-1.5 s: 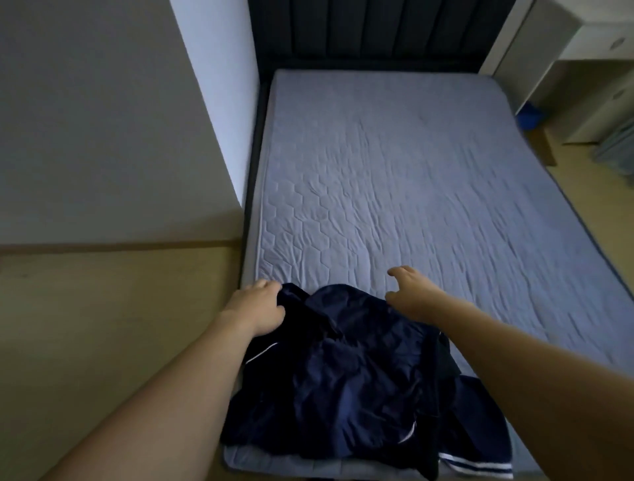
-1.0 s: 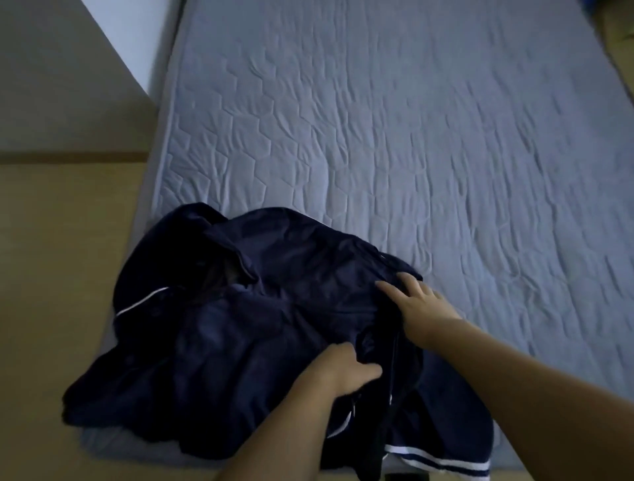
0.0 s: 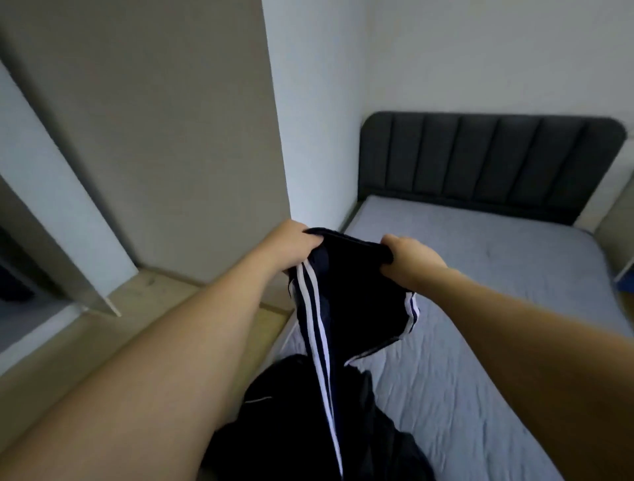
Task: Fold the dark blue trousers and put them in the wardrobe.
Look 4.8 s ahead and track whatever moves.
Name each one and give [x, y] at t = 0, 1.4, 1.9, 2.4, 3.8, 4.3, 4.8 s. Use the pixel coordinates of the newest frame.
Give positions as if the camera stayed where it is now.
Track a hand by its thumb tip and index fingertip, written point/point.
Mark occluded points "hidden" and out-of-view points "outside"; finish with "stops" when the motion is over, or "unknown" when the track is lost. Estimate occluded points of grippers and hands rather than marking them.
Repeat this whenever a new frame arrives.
dark blue trousers with white side stripes: [349, 332] outside hidden outside hidden outside outside
left hand: [318, 238]/[313, 250] outside unknown
right hand: [383, 261]/[388, 255] outside unknown

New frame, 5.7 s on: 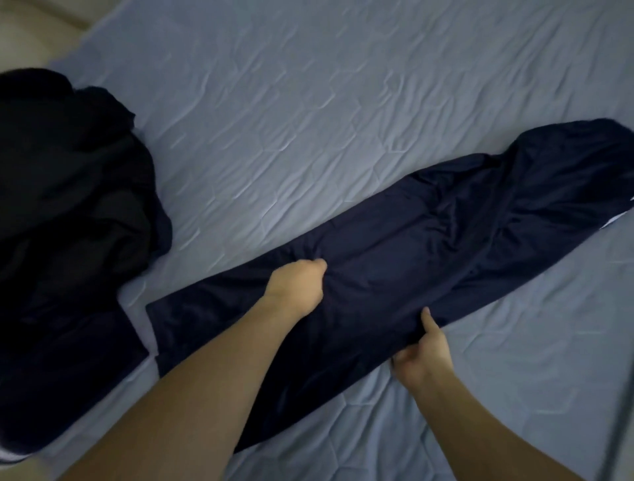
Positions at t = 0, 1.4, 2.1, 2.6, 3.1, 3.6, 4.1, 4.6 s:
dark blue trousers with white side stripes: [396, 263] [384, 295] [338, 332] [297, 356] [397, 335] [512, 257] [473, 259] [465, 251]
left hand: [309, 273]/[313, 274] [221, 382]/[212, 383] [183, 389]/[167, 407] [119, 409]/[121, 400] [182, 331]/[212, 331] [565, 140]/[552, 161] [465, 208]/[447, 205] [397, 229]/[380, 233]
right hand: [415, 303]/[398, 304] [339, 387]/[334, 384] [243, 438]/[240, 436] outside outside/[244, 474] [580, 236]/[577, 247] [586, 210]/[588, 234] [422, 318]/[417, 321]

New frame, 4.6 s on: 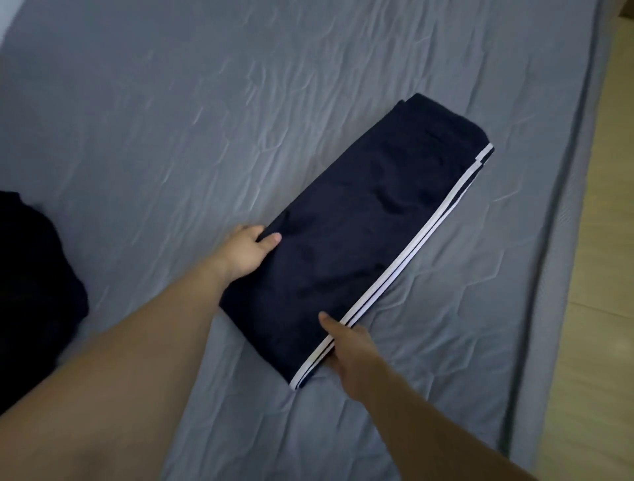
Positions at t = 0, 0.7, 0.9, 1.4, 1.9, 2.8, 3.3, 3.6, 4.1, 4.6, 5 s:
dark blue trousers with white side stripes: [352, 233] [205, 421] [216, 388] [274, 353] [152, 411] hidden hidden hidden hidden hidden hidden
left hand: [279, 232]/[274, 237] [66, 472]/[81, 449] [98, 392]/[106, 396] [253, 316]/[247, 301] [59, 345]/[83, 346] unknown
right hand: [316, 316]/[319, 317] outside [209, 468]/outside [295, 358]/[321, 347] [120, 385]/[153, 385] unknown

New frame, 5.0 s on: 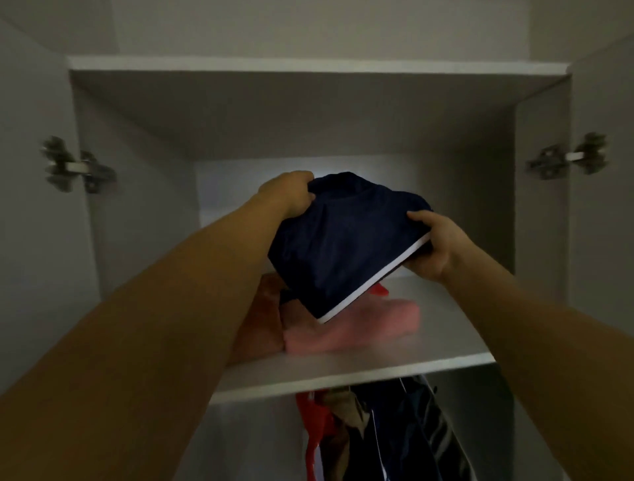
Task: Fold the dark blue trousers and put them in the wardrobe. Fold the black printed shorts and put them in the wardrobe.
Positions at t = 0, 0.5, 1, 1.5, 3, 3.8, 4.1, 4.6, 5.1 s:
dark blue trousers with white side stripes: [345, 241] [340, 253] [344, 283] [363, 279] hidden hidden hidden hidden hidden
left hand: [315, 194]/[311, 195] [329, 222]/[327, 219] [338, 275]/[320, 270] [368, 249]/[359, 235] unknown
right hand: [402, 218]/[398, 219] [372, 257]/[362, 255] [370, 277]/[373, 281] [419, 274]/[428, 258] unknown

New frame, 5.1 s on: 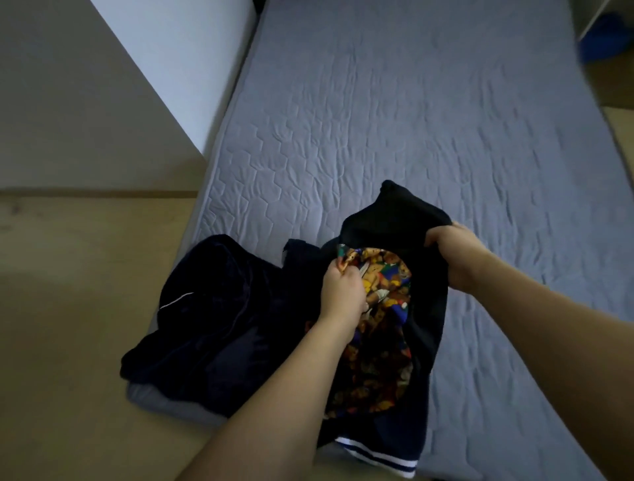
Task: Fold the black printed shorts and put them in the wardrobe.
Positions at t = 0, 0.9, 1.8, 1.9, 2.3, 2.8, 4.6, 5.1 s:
black garment with colorful bear print: [388, 298] outside [530, 331] [526, 321] [541, 299] [534, 308] [508, 264] [529, 264]
left hand: [349, 268]/[358, 258] outside [521, 319]/[482, 316] [496, 306]/[479, 307] [517, 212]/[493, 193] [489, 327]/[485, 331] unknown
right hand: [428, 247]/[419, 229] outside [584, 305]/[564, 277] [588, 298]/[577, 287] [606, 287]/[597, 269] [591, 297]/[596, 300] [609, 255]/[604, 260] [606, 228]/[596, 227]

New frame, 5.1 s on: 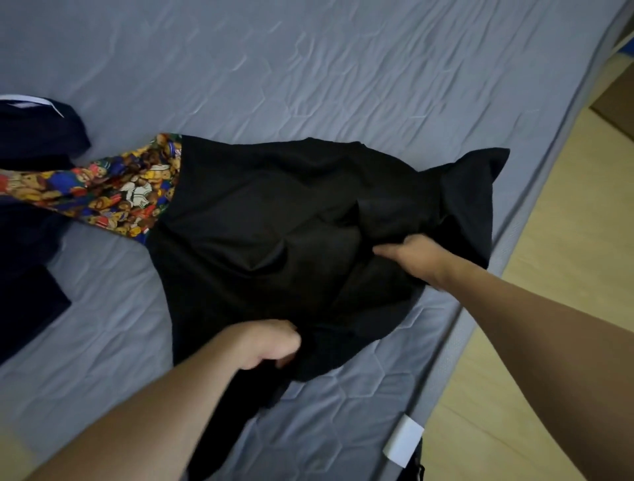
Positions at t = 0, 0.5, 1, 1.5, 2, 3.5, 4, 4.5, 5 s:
black garment with colorful bear print: [287, 253] [330, 289] [413, 300] [454, 279] [452, 287] [319, 261] [312, 250] [312, 271] [315, 271]
left hand: [283, 351]/[292, 361] [400, 257]/[404, 251] [526, 203]/[497, 196] [580, 172]/[590, 177] [543, 141]/[557, 144] [300, 170]/[290, 169] [264, 122]/[269, 118] [296, 204]/[293, 185] [304, 263]/[306, 263]
right hand: [368, 246]/[377, 244] [507, 294]/[510, 314] [506, 269]/[479, 278] outside/[631, 242] outside [353, 163]/[364, 170] [379, 154]/[372, 137] [372, 258]/[376, 240] [378, 205]/[393, 202]

